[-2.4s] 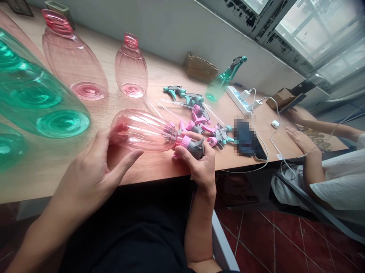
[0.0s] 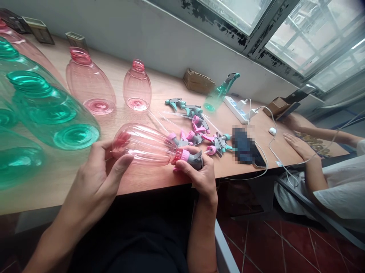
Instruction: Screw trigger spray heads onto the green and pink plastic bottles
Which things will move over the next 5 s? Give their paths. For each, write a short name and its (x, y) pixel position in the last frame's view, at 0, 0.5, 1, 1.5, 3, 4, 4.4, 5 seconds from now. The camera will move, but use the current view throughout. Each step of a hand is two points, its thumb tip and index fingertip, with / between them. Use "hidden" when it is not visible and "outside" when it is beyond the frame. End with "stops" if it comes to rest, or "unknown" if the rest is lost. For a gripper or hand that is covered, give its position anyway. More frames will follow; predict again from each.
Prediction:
left hand: (132, 154)/(123, 141) (141, 164)/(122, 128) (143, 166)/(127, 128) (134, 164)/(123, 143) (141, 163)/(131, 137) (146, 167)/(130, 131) (142, 162)/(129, 133) (143, 168)/(122, 135)

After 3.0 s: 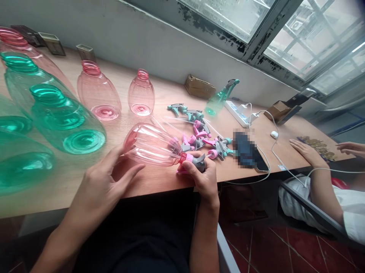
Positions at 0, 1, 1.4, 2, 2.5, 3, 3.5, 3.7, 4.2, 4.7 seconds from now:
left hand: (145, 166)/(136, 142) (150, 170)/(135, 136) (146, 166)/(134, 138) (148, 172)/(127, 140) (141, 169)/(127, 145) (143, 170)/(128, 149) (145, 168)/(131, 144) (140, 167)/(129, 151) (146, 169)/(132, 142) (139, 165)/(134, 146)
right hand: (182, 162)/(184, 161) (181, 164)/(183, 162) (180, 164)/(182, 161) (179, 165)/(179, 161) (182, 161)/(182, 160) (183, 161)/(181, 162) (177, 167)/(181, 159) (177, 168)/(180, 159) (178, 167)/(181, 159) (179, 165)/(183, 159)

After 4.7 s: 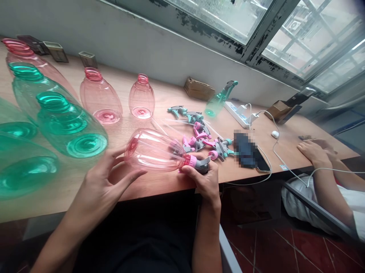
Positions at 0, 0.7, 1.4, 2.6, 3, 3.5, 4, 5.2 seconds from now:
left hand: (140, 167)/(136, 149) (144, 170)/(137, 152) (149, 173)/(138, 145) (150, 172)/(139, 145) stops

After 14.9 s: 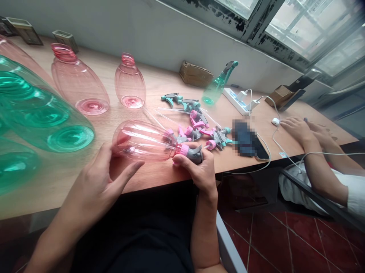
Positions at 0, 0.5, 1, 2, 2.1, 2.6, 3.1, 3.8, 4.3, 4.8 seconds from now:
left hand: (142, 162)/(131, 142) (141, 163)/(131, 143) (141, 163)/(131, 143) (142, 163)/(128, 138) (143, 163)/(129, 139) (142, 167)/(123, 135) (131, 159)/(124, 131) (132, 161)/(119, 135) (138, 162)/(124, 129) (138, 163)/(125, 131)

